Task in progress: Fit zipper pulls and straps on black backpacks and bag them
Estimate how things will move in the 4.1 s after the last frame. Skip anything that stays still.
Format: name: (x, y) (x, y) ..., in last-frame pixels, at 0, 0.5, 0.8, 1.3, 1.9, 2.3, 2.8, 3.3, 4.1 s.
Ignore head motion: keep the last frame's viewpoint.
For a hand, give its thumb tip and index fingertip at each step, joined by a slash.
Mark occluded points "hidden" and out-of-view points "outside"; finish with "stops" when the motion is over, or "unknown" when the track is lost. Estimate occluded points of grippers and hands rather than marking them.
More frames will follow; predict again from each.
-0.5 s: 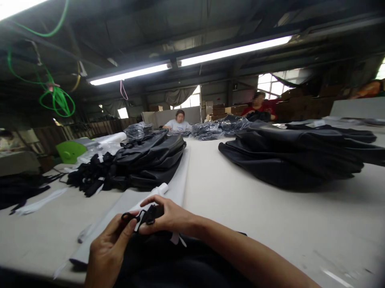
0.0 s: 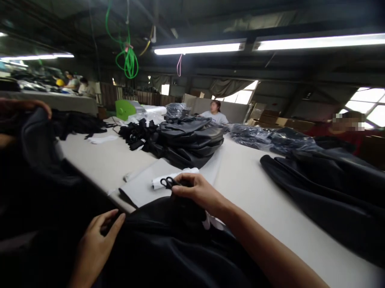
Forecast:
black backpack: (171, 252) (166, 260) (163, 259) (164, 264) (165, 268) (167, 270) (170, 274) (170, 279) (176, 285)
black strap bundle with pull loops: (182, 196) (145, 221) (141, 217) hidden hidden hidden hidden hidden hidden
left hand: (125, 215)/(119, 212) (115, 230)/(118, 224) (117, 234)/(119, 225) (116, 242)/(115, 237) (113, 247)/(112, 242) (115, 246)/(113, 240) (115, 245)/(110, 238) (117, 249)/(114, 241) (117, 249)/(116, 241)
right hand: (169, 188)/(174, 189) (134, 227)/(129, 224) (127, 220)/(120, 216) (124, 229)/(120, 225) (110, 239)/(123, 236) (117, 231)/(117, 225) (117, 240)/(117, 225) (119, 239)/(117, 229) (125, 231)/(122, 227)

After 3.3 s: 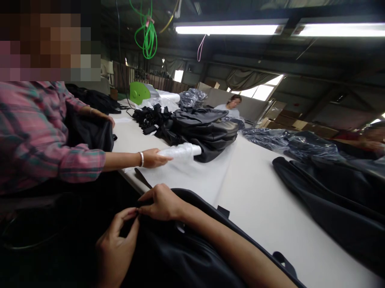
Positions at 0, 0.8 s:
black backpack: (183, 250) (190, 256)
right hand: (139, 210)/(137, 202) (145, 205)/(141, 201)

